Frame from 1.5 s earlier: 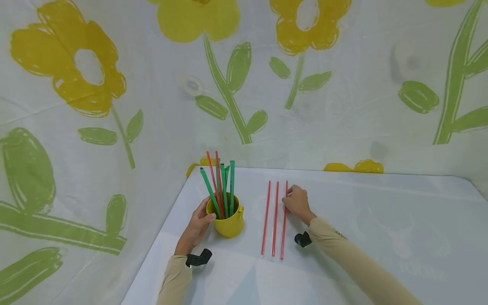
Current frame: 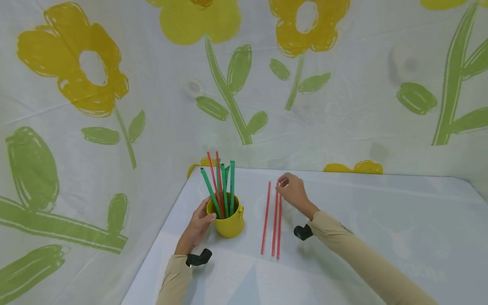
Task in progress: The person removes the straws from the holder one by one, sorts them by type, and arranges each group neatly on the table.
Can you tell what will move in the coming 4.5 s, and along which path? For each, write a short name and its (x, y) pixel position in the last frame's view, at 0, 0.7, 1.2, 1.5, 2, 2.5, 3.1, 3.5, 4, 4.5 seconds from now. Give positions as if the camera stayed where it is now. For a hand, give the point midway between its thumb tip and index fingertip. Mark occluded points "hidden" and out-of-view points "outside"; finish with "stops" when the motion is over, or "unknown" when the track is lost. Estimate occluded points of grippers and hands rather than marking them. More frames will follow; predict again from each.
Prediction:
right hand: (277, 185) (264, 177) (250, 174) (241, 173) (227, 172) (216, 175) (212, 176) (208, 179) (212, 177) (219, 168)

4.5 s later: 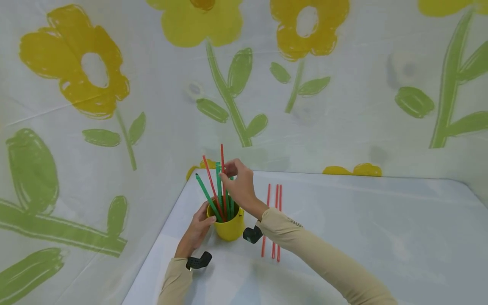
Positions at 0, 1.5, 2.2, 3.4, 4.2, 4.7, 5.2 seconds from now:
thin red straw: (223, 181) (249, 161) (264, 166) (283, 184) (289, 196) (290, 202) (290, 207)
right hand: (220, 170) (250, 145) (266, 148) (284, 163) (290, 174) (291, 180) (290, 185)

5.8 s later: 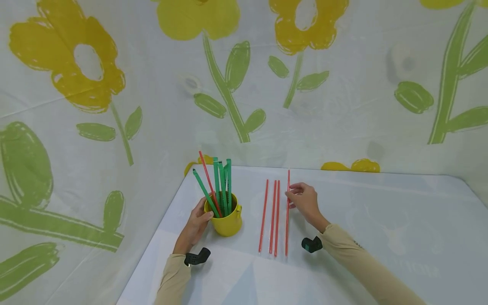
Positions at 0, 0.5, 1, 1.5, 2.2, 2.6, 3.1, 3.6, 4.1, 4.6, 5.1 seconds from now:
right hand: (287, 191) (283, 196) (282, 200) (283, 199) (280, 194) (272, 185) (262, 176) (252, 174) (238, 173) (221, 175) (207, 176)

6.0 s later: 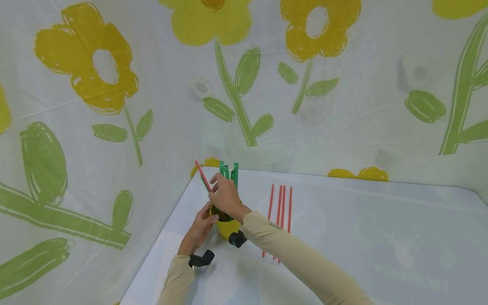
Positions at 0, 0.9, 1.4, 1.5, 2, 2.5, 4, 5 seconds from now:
thin red straw: (210, 190) (221, 175) (233, 168) (237, 166) (253, 166) (265, 170) (288, 187) (297, 203)
right hand: (208, 188) (217, 170) (231, 161) (235, 159) (252, 155) (265, 159) (289, 172) (299, 185)

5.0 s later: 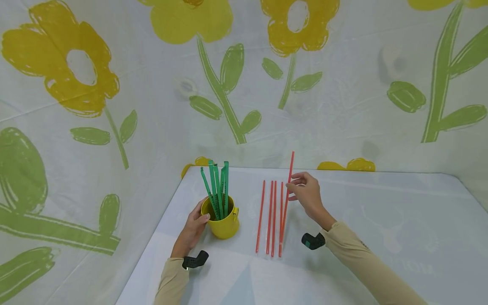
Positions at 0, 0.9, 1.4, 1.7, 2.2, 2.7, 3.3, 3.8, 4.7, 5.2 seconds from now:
thin red straw: (287, 197) (290, 210) (290, 216) (291, 219) stops
right hand: (288, 180) (290, 192) (290, 200) (290, 203) (290, 204) (290, 205) (284, 196) (271, 187) (244, 182) (233, 183)

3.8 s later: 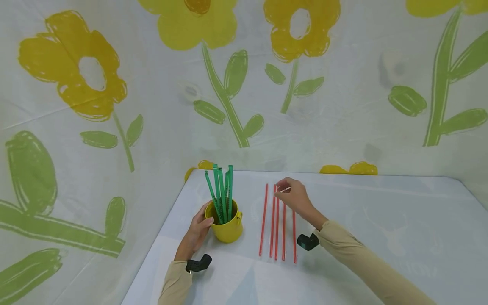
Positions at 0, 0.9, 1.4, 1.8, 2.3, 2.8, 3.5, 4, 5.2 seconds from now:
wide green wrapped straw: (230, 194) (230, 194) (230, 194) (230, 194) (231, 195) (233, 194) (236, 188) (240, 183) (265, 170)
right hand: (275, 190) (248, 185) (237, 186) (230, 186) (228, 188) (231, 186) (235, 178) (241, 170) (268, 157)

